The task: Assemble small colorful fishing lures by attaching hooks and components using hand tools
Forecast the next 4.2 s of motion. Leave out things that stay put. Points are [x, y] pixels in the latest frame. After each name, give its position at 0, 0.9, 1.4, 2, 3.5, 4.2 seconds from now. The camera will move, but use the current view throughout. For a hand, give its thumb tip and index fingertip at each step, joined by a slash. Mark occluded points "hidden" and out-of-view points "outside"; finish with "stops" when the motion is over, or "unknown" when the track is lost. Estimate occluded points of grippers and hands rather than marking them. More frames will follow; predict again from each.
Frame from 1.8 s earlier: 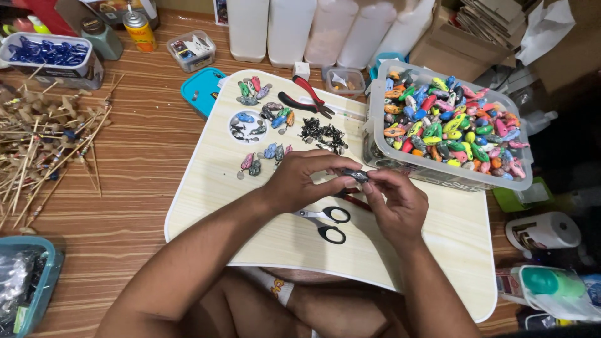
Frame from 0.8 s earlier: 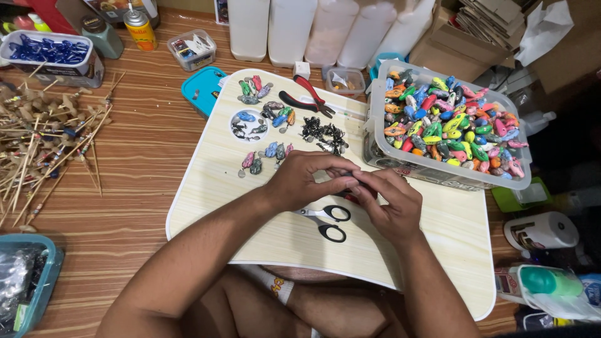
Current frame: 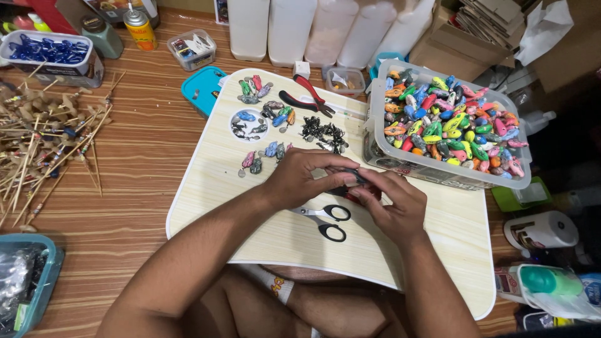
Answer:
left hand: [349, 179]/[355, 166] [346, 178]/[353, 163] [345, 174]/[351, 160] [346, 175]/[348, 160] [343, 172]/[345, 159] [343, 168]/[343, 156]

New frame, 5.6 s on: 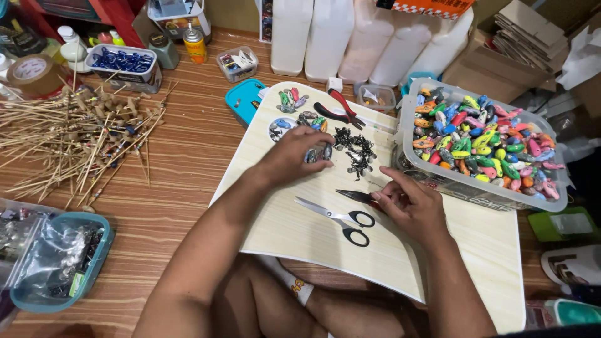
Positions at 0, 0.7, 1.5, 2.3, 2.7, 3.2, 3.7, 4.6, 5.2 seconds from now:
left hand: [328, 165]/[336, 140] [332, 172]/[339, 155] [338, 164]/[334, 159] [308, 113]/[317, 90] [312, 163]/[321, 140] [319, 171]/[330, 148] [327, 171]/[334, 156] [367, 169]/[362, 168] [366, 158]/[380, 153]
right hand: [377, 196]/[381, 171] [378, 196]/[380, 173] [379, 195]/[382, 171] [387, 192]/[391, 168] [382, 195]/[383, 173] [381, 197]/[382, 174] [399, 195]/[394, 176] [377, 185]/[380, 184] [376, 178]/[379, 176]

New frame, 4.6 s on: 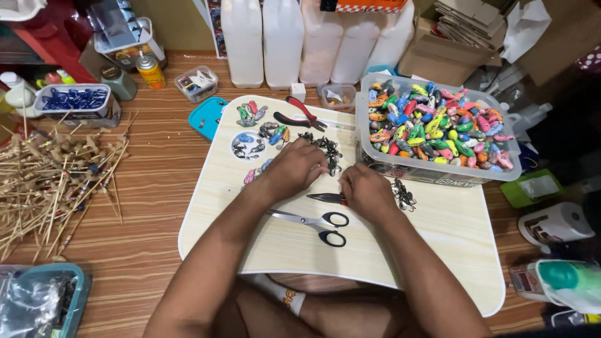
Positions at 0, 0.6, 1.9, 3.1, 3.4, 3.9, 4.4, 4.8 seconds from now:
small metal spinner with swivel: hidden [326, 160] [332, 159] [345, 173] [341, 178] [341, 182] [344, 174] [337, 167]
left hand: [326, 170]/[322, 169] [321, 160]/[334, 153] [325, 159]/[334, 148] [335, 169]/[337, 169] [335, 173]/[339, 176] [341, 178]/[343, 179] [342, 180]/[344, 176] [332, 173]/[335, 169]
right hand: [342, 183]/[345, 182] [338, 176]/[342, 174] [366, 196]/[355, 195] [356, 175]/[356, 170] [354, 179]/[354, 175] [351, 184]/[350, 180] [349, 179]/[348, 174] [363, 166]/[366, 162]

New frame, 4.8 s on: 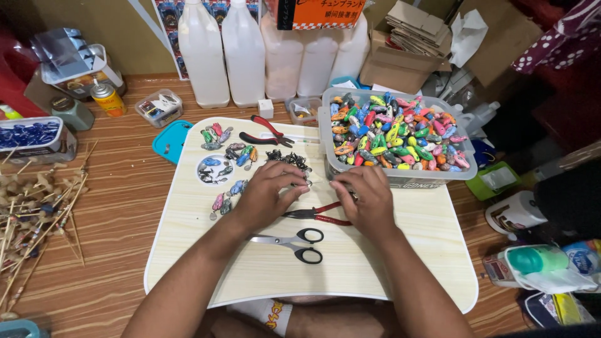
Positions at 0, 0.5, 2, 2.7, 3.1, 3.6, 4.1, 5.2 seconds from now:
red lure body: [359, 160] [359, 160] [358, 161] [373, 146] [371, 146] [386, 139] [382, 140] hidden
right hand: [334, 181]/[336, 177] [365, 164]/[362, 157] [366, 162]/[362, 156] [382, 151]/[382, 145] [376, 152]/[378, 147] [391, 146]/[394, 145] [387, 147]/[392, 148] [408, 147]/[408, 142]

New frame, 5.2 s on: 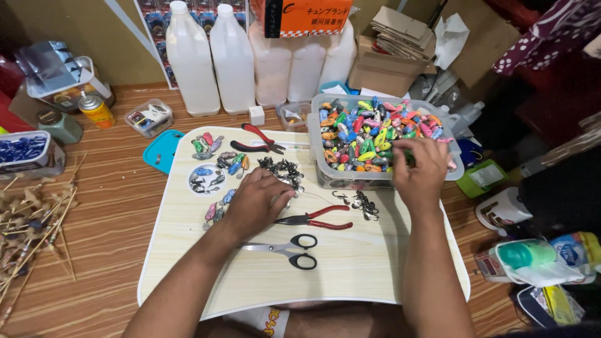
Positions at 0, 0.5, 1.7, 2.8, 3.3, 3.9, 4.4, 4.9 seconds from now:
small metal spinner with swivel: [297, 193] [298, 194] [294, 197] [302, 191] [310, 189] [313, 188] [312, 187] hidden
thin metal wire: [317, 196] [317, 197] [315, 199] hidden [322, 184] [325, 184] [322, 184] hidden
left hand: [291, 194]/[293, 191] [291, 197]/[295, 193] [291, 199]/[293, 195] [295, 185]/[297, 181] [304, 198]/[307, 193] stops
right hand: [395, 149]/[395, 144] [362, 157]/[369, 143] [376, 160]/[375, 144] [348, 176]/[346, 175] [356, 179]/[356, 177] [360, 175]/[359, 175] [366, 178]/[366, 178] [438, 146]/[447, 132]

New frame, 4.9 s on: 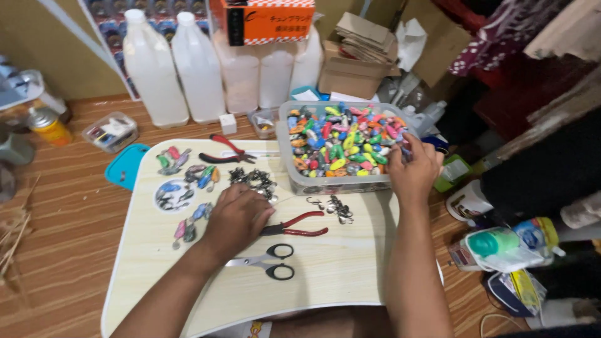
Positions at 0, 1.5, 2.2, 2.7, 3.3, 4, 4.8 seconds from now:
left hand: [272, 209]/[270, 208] [335, 194]/[337, 175] [349, 157]/[336, 150] [334, 164]/[340, 156] [340, 168]/[352, 161] [341, 166]/[344, 146] [342, 163]/[347, 153]
right hand: [396, 148]/[403, 135] [388, 157]/[386, 150] [368, 167]/[370, 160] [368, 162]/[366, 159] [361, 166]/[359, 163] [359, 167]/[353, 156] [356, 165]/[359, 153]

